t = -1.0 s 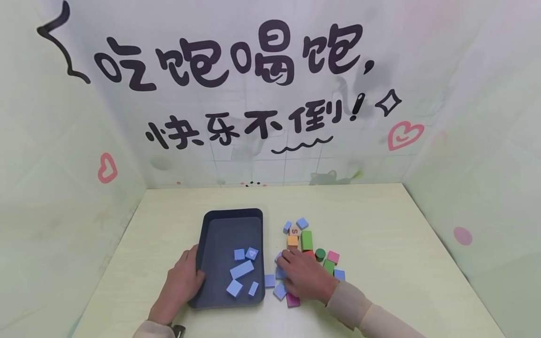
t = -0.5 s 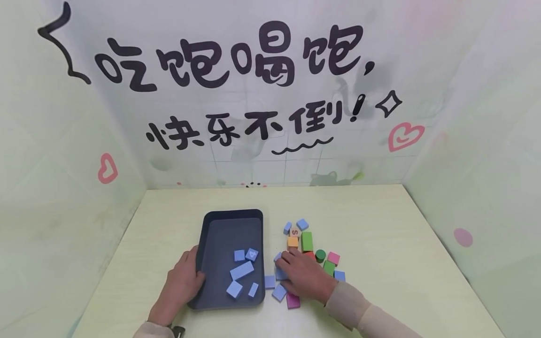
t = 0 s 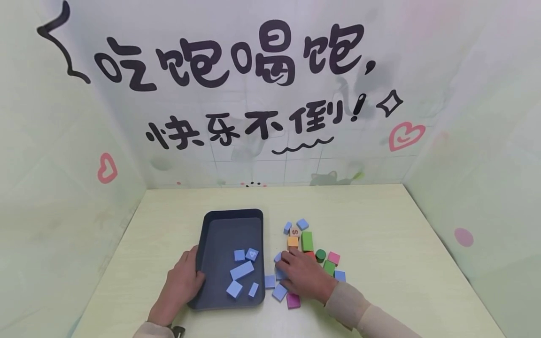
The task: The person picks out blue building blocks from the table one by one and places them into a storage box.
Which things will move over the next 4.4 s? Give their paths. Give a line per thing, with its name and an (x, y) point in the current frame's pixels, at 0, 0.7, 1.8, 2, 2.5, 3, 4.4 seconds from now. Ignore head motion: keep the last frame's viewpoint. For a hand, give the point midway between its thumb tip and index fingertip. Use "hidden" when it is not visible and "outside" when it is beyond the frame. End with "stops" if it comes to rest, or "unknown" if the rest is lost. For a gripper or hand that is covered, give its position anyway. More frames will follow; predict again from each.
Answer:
long light blue block: (281, 273) (280, 272) (265, 254) (256, 252) (229, 255) (215, 262) (220, 275)
right hand: (271, 274) (269, 271) (255, 253) (247, 252) (221, 252) (207, 259) (211, 273)

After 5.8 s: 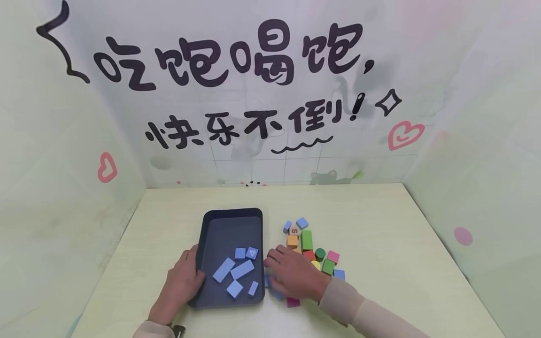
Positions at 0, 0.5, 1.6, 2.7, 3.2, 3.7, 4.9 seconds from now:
light blue square block: (268, 281) (269, 280) (269, 280) (272, 273) (268, 267) hidden hidden
right hand: (259, 271) (258, 279) (257, 280) (260, 271) (256, 265) (245, 258) (237, 244)

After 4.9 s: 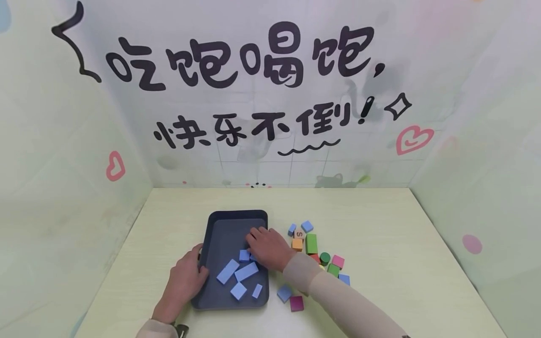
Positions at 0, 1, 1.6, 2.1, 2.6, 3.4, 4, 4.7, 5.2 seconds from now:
right hand: (242, 246) (242, 247) (244, 246) (252, 246) (268, 237) (275, 235) (280, 236) (278, 229) (273, 231)

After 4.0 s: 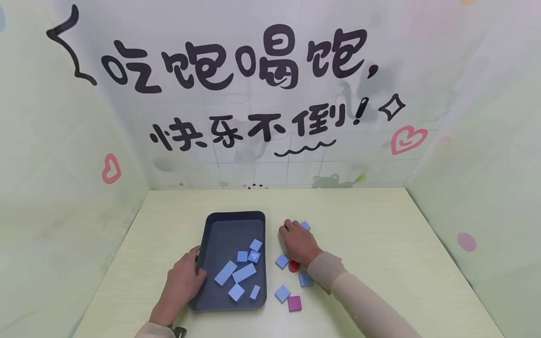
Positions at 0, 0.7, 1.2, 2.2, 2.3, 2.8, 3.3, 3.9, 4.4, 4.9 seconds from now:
small light blue block: (288, 231) hidden hidden hidden hidden hidden hidden (231, 249) stops
right hand: (277, 237) (275, 230) (270, 231) (233, 238) (229, 240) (223, 246) (220, 252) (228, 241) (255, 227) (285, 220)

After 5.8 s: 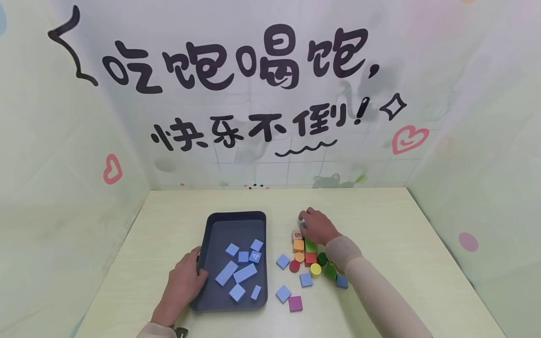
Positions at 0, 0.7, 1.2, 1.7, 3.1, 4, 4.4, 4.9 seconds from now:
light blue square block: (303, 223) (301, 227) (303, 223) hidden (242, 236) (245, 243) stops
right hand: (293, 224) (291, 227) (293, 226) (278, 223) (230, 243) (247, 237) (260, 244) (265, 258)

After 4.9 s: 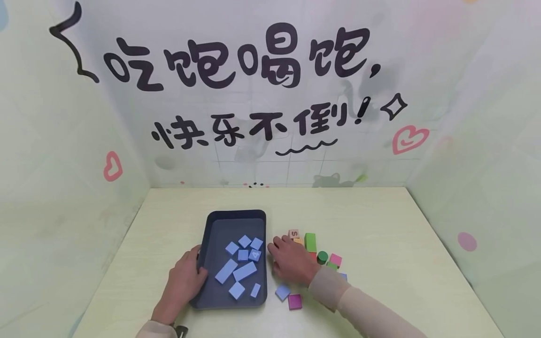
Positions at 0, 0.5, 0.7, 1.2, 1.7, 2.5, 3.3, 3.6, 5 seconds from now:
light blue square block: hidden (279, 260) (279, 260) (277, 257) (272, 253) hidden hidden hidden (225, 288)
right hand: (265, 256) (266, 259) (265, 258) (265, 254) (261, 250) (216, 283) (208, 296) (209, 293) (245, 275)

